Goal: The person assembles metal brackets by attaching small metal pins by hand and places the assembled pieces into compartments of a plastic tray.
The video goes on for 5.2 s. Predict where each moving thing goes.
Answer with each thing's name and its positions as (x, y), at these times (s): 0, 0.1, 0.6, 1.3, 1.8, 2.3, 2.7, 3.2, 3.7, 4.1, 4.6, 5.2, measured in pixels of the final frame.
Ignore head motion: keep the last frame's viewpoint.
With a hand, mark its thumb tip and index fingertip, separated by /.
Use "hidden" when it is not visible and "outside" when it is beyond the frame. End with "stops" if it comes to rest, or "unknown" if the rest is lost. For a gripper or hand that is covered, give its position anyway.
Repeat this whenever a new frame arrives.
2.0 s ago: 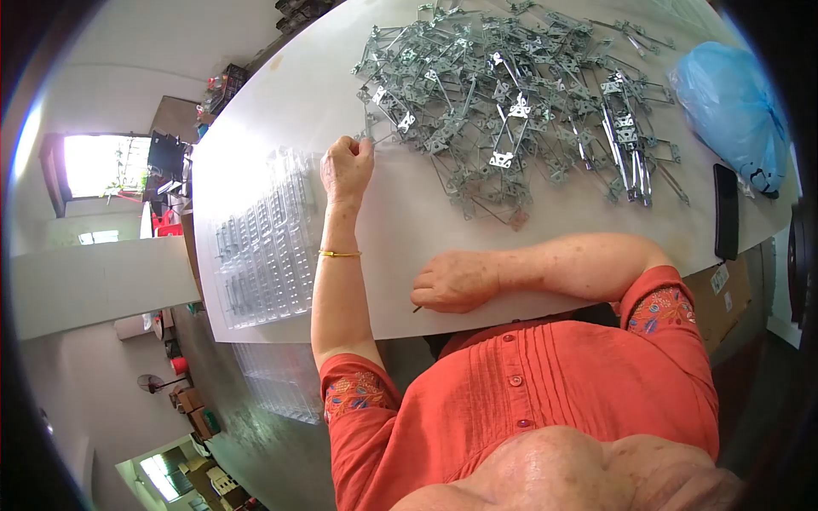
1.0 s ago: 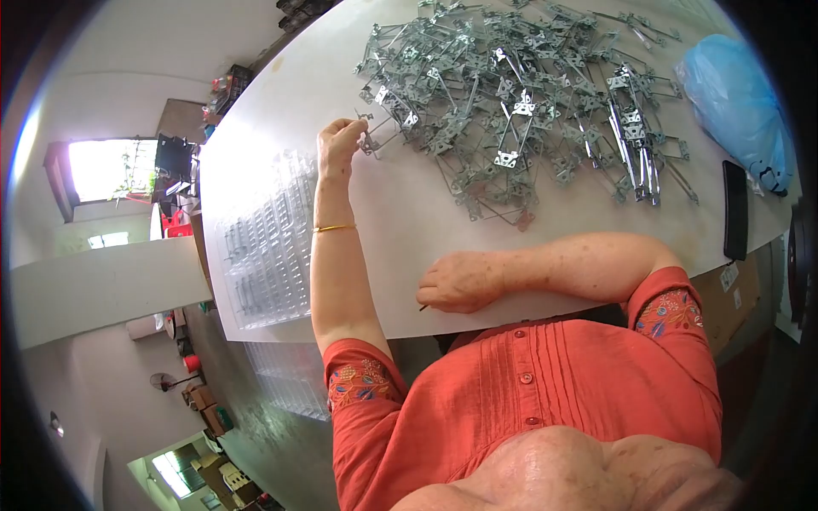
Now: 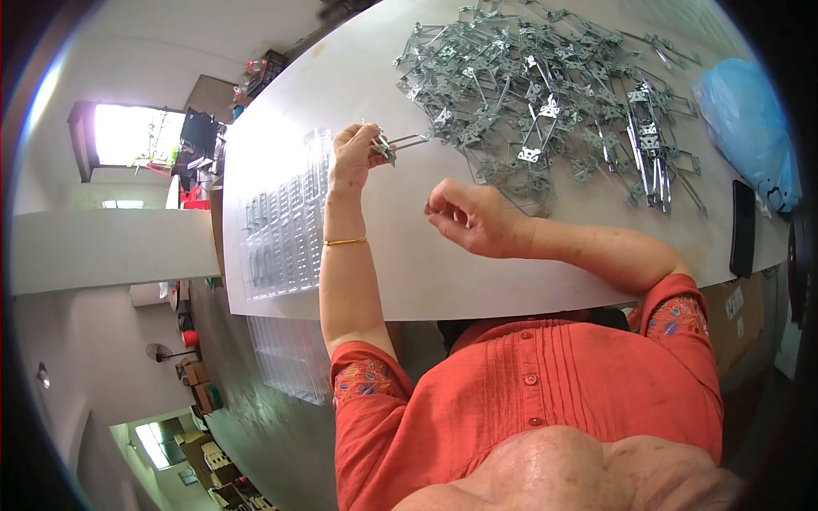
metal bracket with two rods: (381, 144) (380, 147) (396, 157) (403, 162) (407, 165) (414, 166) (403, 164) (377, 162) (369, 174) (378, 176) (387, 175) (391, 169)
metal bracket with two rods: (408, 142) (407, 142) (426, 157) (431, 159) (431, 160) (433, 160) (427, 162) (424, 157) (418, 170) (420, 170) (421, 169) (441, 120)
small metal pin: (428, 210) (430, 185) hidden hidden hidden hidden hidden (430, 200) (434, 213) (434, 212) (430, 211) (447, 160)
left hand: (375, 124)/(377, 130) (371, 127)/(375, 131) (385, 133)/(394, 138) (388, 140)/(396, 146) (390, 140)/(401, 154) (404, 141)/(410, 160) (383, 142)/(396, 154) (350, 157)/(367, 141) (347, 169)/(356, 156) (348, 167)/(362, 156) (358, 169)/(368, 159) (365, 162)/(366, 162)
right hand: (437, 224)/(440, 212) (438, 203)/(442, 193) (450, 166)/(453, 154) (450, 168)/(453, 163) (448, 173)/(451, 163) (443, 178)/(450, 159) (451, 187)/(448, 175) (454, 193)/(445, 186) (451, 196)/(449, 201) (452, 196)/(449, 200) (451, 204)/(445, 201) (461, 127)/(467, 121)

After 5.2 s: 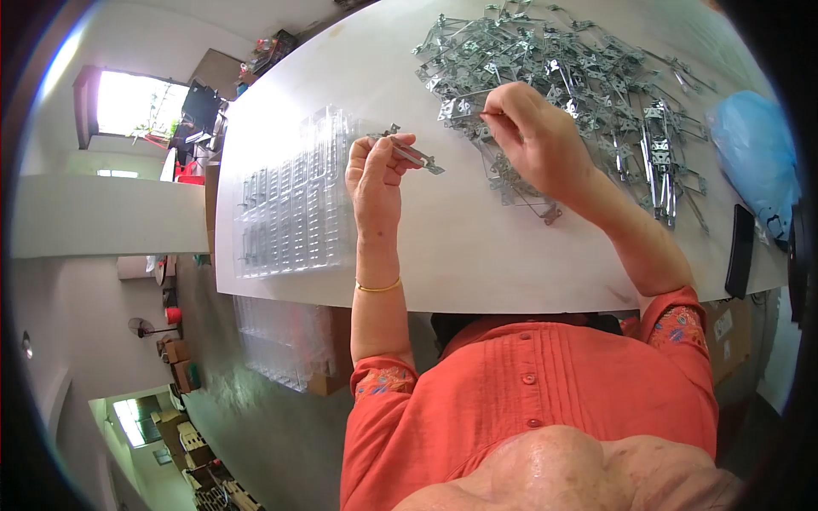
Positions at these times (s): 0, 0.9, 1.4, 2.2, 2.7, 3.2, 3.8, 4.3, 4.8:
metal bracket with two rods: (409, 152) (441, 157) (474, 138) (452, 167) (455, 162) (461, 154) (460, 153) stops
small metal pin: (474, 147) (495, 94) (478, 120) (484, 114) hidden hidden hidden hidden (481, 124)
left hand: (383, 142)/(384, 142) (434, 150)/(430, 125) (482, 157)/(470, 123) (445, 135)/(457, 149) (440, 136)/(449, 147) (445, 141)/(454, 151) (443, 140)/(451, 147) (439, 140)/(447, 148) (443, 146)/(449, 148)
right hand: (490, 116)/(499, 111) (496, 106)/(508, 97) (479, 132)/(489, 126) (483, 123)/(492, 117) (551, 105)/(537, 106) (651, 198)/(653, 201) (639, 226)/(644, 212) (603, 299)/(617, 240) (497, 127)/(488, 118)

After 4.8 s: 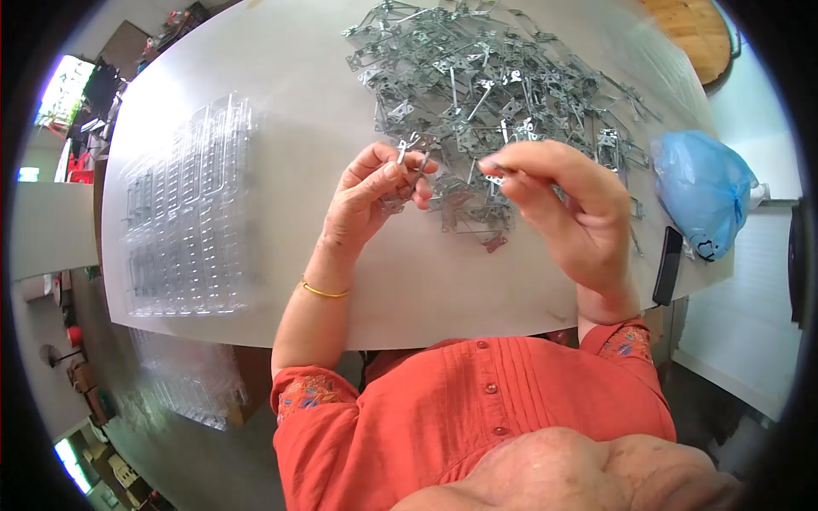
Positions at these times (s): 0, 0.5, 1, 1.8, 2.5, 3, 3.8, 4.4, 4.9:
metal bracket with two rods: (409, 170) (415, 180) (424, 182) (446, 198) (411, 175) (421, 182) (441, 193) (446, 207) (413, 179)
small metal pin: (492, 167) (441, 152) (439, 168) (454, 136) (441, 147) (443, 155) (449, 162) (444, 158) (440, 154)
left hand: (391, 165)/(398, 168) (407, 175)/(409, 178) (420, 188)/(420, 190) (442, 215)/(437, 210) (397, 174)/(400, 182) (418, 190)/(413, 197) (436, 212)/(423, 216) (434, 217)/(426, 220) (401, 172)/(402, 187)
right hand: (516, 178)/(505, 162) (462, 160)/(459, 153) (458, 164)/(452, 132) (460, 144)/(462, 149) (460, 156)/(458, 155) (453, 151)/(445, 150) (452, 158)/(457, 172) (463, 136)/(467, 144) (455, 161)/(456, 163)

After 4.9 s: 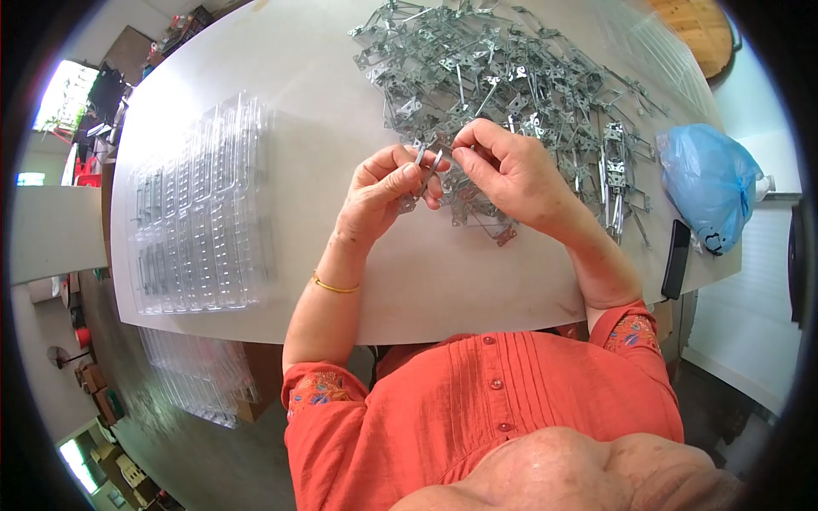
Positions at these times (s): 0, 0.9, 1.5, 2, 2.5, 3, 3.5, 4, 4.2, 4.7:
metal bracket with two rods: (423, 172) (411, 163) (395, 148) (416, 140) (435, 165) (429, 151) (431, 152) (444, 171) (450, 175) (421, 151)
small metal pin: (449, 148) hidden hidden hidden hidden (458, 134) (459, 135) (463, 131) (465, 130) (469, 126)
left hand: (411, 166)/(412, 180) (405, 158)/(413, 121) (379, 155)/(389, 106) (398, 164)/(395, 120) (402, 155)/(421, 173) (409, 153)/(427, 168) (418, 158)/(436, 161) (440, 177)/(444, 189) (448, 192)/(447, 189) (402, 151)/(420, 169)
right hand: (464, 154)/(465, 157) (469, 155)/(471, 160) (433, 170)/(427, 175) (452, 148)/(455, 143) (462, 163)/(464, 161) (475, 141)/(481, 138) (471, 147)/(476, 133) (465, 147)/(463, 149) (467, 147)/(477, 148) (479, 134)/(486, 133)

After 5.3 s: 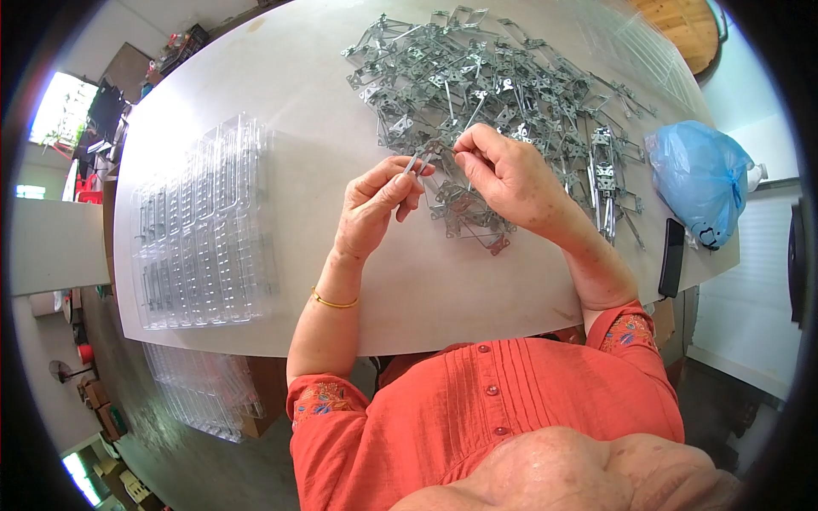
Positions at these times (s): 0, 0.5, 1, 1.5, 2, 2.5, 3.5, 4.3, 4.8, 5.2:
metal bracket with two rods: (417, 166) (430, 182) (446, 197) (414, 164) (419, 167) (422, 168) (425, 172) (418, 168) (422, 164) (412, 157)
small metal pin: (449, 149) (453, 156) (457, 173) (446, 156) (441, 158) (438, 157) (430, 157) (445, 149) (429, 186) (387, 279)
left hand: (402, 174)/(422, 181) (422, 190)/(431, 204) (435, 205)/(443, 216) (396, 168)/(422, 172) (408, 177)/(426, 166) (412, 180)/(425, 190) (416, 189)/(426, 192) (388, 171)/(400, 166) (388, 169)/(398, 167) (378, 164)/(386, 163)
right hand: (465, 157)/(464, 152) (460, 148)/(448, 160) (460, 154)/(460, 161) (455, 159)/(456, 162) (453, 165)/(457, 163) (458, 170)/(459, 168) (445, 169)/(435, 162) (453, 161)/(448, 153) (437, 190)/(437, 184) (400, 281)/(391, 273)

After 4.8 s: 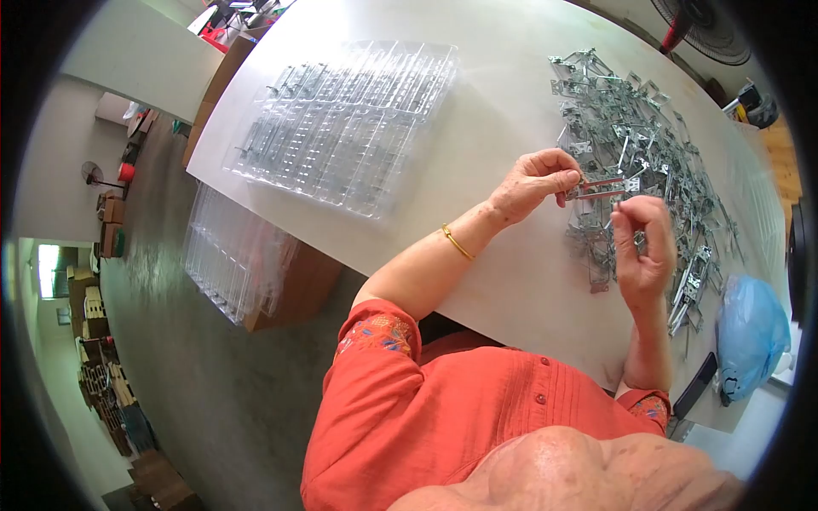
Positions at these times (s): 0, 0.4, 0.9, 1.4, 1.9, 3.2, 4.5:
metal bracket with two rods: (601, 188) (596, 177) (601, 175) (560, 148) (269, 153) (277, 144) hidden
small metal pin: (616, 207) (529, 257) (508, 274) (514, 275) (513, 272) (511, 269) (516, 278)
left hand: (575, 174)/(580, 177) (569, 165)/(573, 169) (573, 163)/(574, 166) (522, 140)/(529, 136) (258, 156)/(261, 159) (276, 153)/(272, 155) (475, 238)/(477, 232)
right hand: (618, 213)/(624, 209) (536, 265)/(540, 254) (517, 279)/(518, 273) (519, 281)/(524, 273) (518, 276)/(523, 271) (517, 275)/(521, 268) (519, 284)/(524, 280)

